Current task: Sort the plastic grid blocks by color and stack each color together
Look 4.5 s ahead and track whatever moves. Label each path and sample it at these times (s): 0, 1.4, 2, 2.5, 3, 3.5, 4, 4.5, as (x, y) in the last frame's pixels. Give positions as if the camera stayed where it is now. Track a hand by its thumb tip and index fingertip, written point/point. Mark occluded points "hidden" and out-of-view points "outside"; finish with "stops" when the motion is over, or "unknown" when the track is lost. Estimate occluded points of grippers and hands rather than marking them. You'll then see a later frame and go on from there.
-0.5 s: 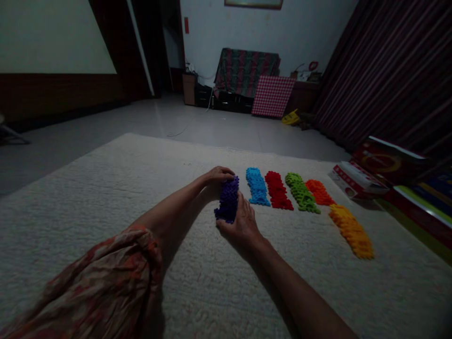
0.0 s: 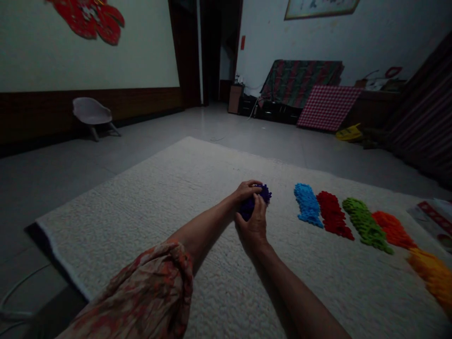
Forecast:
purple grid block stack: (257, 200) (156, 193) stops
light blue grid block stack: (308, 204) (308, 204) (307, 206) (291, 207) (194, 185) (177, 188) stops
left hand: (259, 190)/(261, 185) (208, 155)/(206, 152) (314, 190)/(305, 182) (297, 199)/(298, 191) (198, 177)/(204, 168) (184, 160)/(190, 153) (277, 188)/(282, 183) (338, 202)/(328, 189)
right hand: (239, 211)/(253, 193) (308, 217)/(305, 201) (308, 227)/(321, 212) (285, 223)/(300, 207) (185, 197)/(196, 185) (197, 202)/(194, 194) (336, 241)/(339, 226) (318, 231)/(346, 221)

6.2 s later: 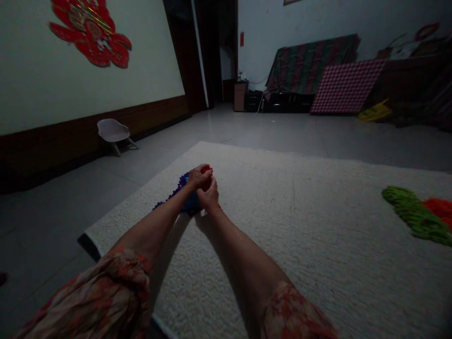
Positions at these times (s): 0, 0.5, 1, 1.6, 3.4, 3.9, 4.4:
green grid block stack: (417, 215) (417, 215) (421, 213) (429, 228) (201, 194) stops
orange grid block stack: (440, 211) (440, 211) (440, 211) (440, 211) (440, 211) (440, 211) outside
left hand: (210, 171)/(210, 167) (229, 167)/(229, 163) (373, 197)/(367, 188) (445, 217)/(435, 206) (214, 156)/(214, 153) (382, 198)/(378, 191) outside
right hand: (200, 188)/(209, 176) (328, 204)/(328, 191) (418, 234)/(451, 223) (409, 235)/(450, 223) (285, 212)/(286, 197) outside outside

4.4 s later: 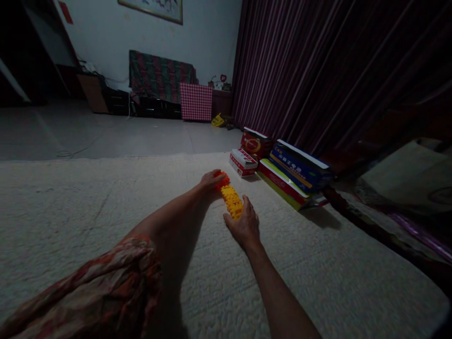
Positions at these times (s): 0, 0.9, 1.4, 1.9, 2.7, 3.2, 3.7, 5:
orange grid block stack: (222, 180) (236, 190) (203, 191) (7, 217) outside outside outside hidden
yellow grid block stack: (232, 202) (230, 206) (199, 212) outside hidden hidden hidden hidden
single orange grid block: hidden hidden (236, 195) (236, 195) (236, 195) (237, 194) hidden outside
left hand: (227, 179)/(223, 175) (233, 189)/(230, 183) (197, 195)/(196, 184) outside outside unknown
right hand: (227, 214)/(243, 196) (224, 215)/(240, 195) (197, 224)/(208, 199) outside outside (231, 195)/(241, 188) unknown

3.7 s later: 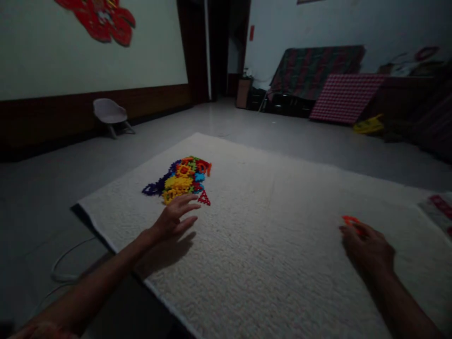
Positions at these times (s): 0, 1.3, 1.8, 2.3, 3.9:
pile of mixed-color grid blocks: hidden (187, 184) (188, 185) (188, 186) (259, 206)
left hand: (195, 216)/(201, 208) (187, 158)/(187, 158) (185, 153)/(185, 155) (177, 157)/(178, 160) (276, 172)/(277, 171)

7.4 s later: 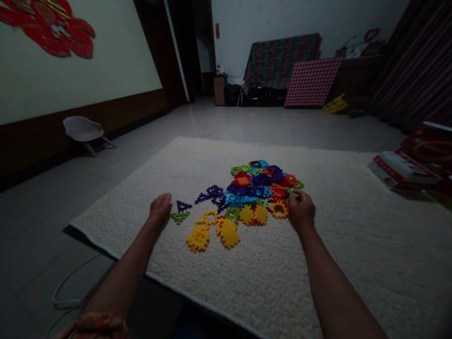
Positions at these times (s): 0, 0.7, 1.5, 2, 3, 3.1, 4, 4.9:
pile of mixed-color grid blocks: (247, 196) (249, 198) (253, 190) (254, 193) (255, 195) (257, 195) (258, 191) (254, 199)
right hand: (292, 195)/(292, 191) (264, 218)/(269, 203) (244, 216)/(245, 195) (257, 216)/(261, 195) (269, 230)/(276, 204) (270, 227)/(276, 202) (274, 203)/(276, 190) (291, 177)/(289, 176)

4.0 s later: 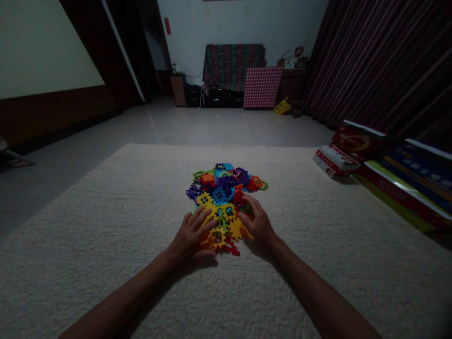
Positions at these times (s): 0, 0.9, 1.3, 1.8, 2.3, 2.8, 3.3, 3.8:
pile of mixed-color grid blocks: (224, 201) (222, 208) (224, 207) (227, 205) (229, 210) stops
left hand: (213, 256)/(215, 222) (214, 172)/(214, 171) (223, 164)/(221, 163) (201, 256)/(209, 216) (216, 248)/(217, 214) (197, 206)/(197, 195) (202, 196)/(202, 190) (200, 196)/(201, 191)
right hand: (241, 212)/(242, 197) (254, 180)/(252, 178) (257, 178)/(255, 177) (254, 189)/(250, 184) (272, 192)/(269, 186) (270, 191)/(268, 185) (269, 196)/(265, 188) (268, 197)/(266, 189)

